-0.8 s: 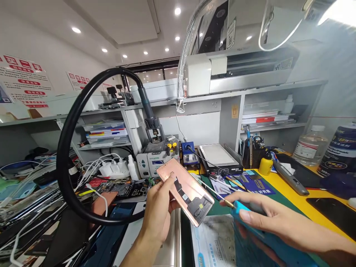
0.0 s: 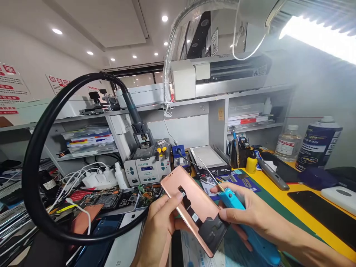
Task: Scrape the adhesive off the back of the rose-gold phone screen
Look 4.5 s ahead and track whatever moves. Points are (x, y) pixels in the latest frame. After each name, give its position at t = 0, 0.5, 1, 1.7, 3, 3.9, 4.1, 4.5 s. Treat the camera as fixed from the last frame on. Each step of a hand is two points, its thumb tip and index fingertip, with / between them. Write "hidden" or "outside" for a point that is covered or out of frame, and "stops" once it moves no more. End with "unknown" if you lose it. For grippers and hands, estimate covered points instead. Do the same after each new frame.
left hand: (185, 193)/(186, 209) (170, 185)/(169, 183) (177, 189)/(177, 207) (180, 189)/(184, 197) unknown
right hand: (217, 211)/(213, 190) (216, 206)/(216, 192) (216, 210)/(214, 196) (214, 210)/(215, 195) (216, 208)/(216, 195) (219, 208)/(216, 190) (219, 205)/(216, 189) (219, 203)/(218, 188)

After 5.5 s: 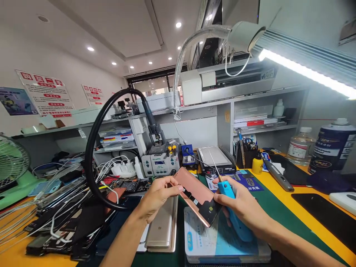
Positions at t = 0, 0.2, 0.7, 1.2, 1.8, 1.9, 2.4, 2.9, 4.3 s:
rose-gold phone screen: (196, 196) (198, 197) (199, 197) (199, 183) (200, 179) (199, 180) (199, 180) (198, 181) (193, 185)
blue electric glue remover tool: (233, 208) (235, 211) (236, 209) (239, 205) (233, 201) (232, 202) (231, 203) (231, 202) (228, 203)
left hand: (184, 186)/(179, 190) (186, 188)/(180, 191) (186, 183)/(183, 189) (208, 191)/(208, 184) (213, 191)/(214, 199) (210, 193)/(214, 201) (215, 193)/(216, 197) (215, 191)/(217, 204) (185, 186)/(199, 170)
right hand: (212, 193)/(215, 183) (213, 195)/(215, 184) (215, 194)/(215, 183) (218, 186)/(220, 177) (213, 189)/(217, 180) (212, 190)/(215, 181) (209, 201)/(212, 184) (209, 197)/(212, 182) (213, 199)/(208, 189)

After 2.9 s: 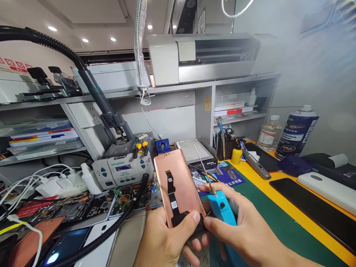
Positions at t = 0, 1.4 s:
rose-gold phone screen: (179, 193) (172, 210)
left hand: (205, 209)/(207, 222) (156, 229)/(182, 191)
right hand: (198, 221)/(198, 190) (204, 224)/(193, 202)

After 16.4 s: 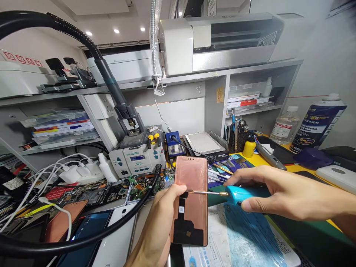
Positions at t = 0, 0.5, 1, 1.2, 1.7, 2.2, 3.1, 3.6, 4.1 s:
rose-gold phone screen: (190, 200) (190, 202) (190, 204) (189, 208) (189, 215) (190, 219) stops
left hand: (185, 183)/(187, 187) (186, 185)/(192, 191) (185, 182)/(186, 194) (184, 184)/(188, 191) (184, 186)/(188, 194) (183, 186)/(188, 195) (185, 185)/(186, 198) (185, 185)/(179, 204) (182, 185)/(182, 199)

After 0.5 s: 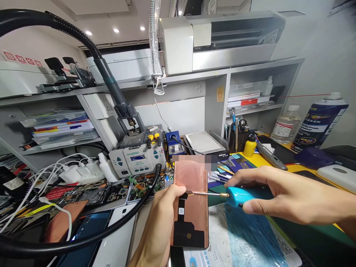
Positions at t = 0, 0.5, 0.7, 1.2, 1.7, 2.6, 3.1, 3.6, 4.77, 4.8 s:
rose-gold phone screen: (190, 202) (190, 204) (190, 208) (189, 215) (190, 219) (189, 220) (189, 220) (189, 220) (184, 208) (184, 207)
blue electric glue remover tool: (248, 197) (248, 198) (248, 198) (248, 200) (248, 200) (247, 200) (247, 199) (245, 198) (265, 147) (264, 147)
left hand: (186, 185)/(193, 191) (185, 182)/(186, 194) (184, 184)/(188, 191) (184, 186)/(188, 194) (184, 186)/(188, 195) (185, 185)/(187, 197) (185, 185)/(179, 204) (182, 185)/(182, 199) (177, 180)/(181, 177) (177, 180)/(181, 177)

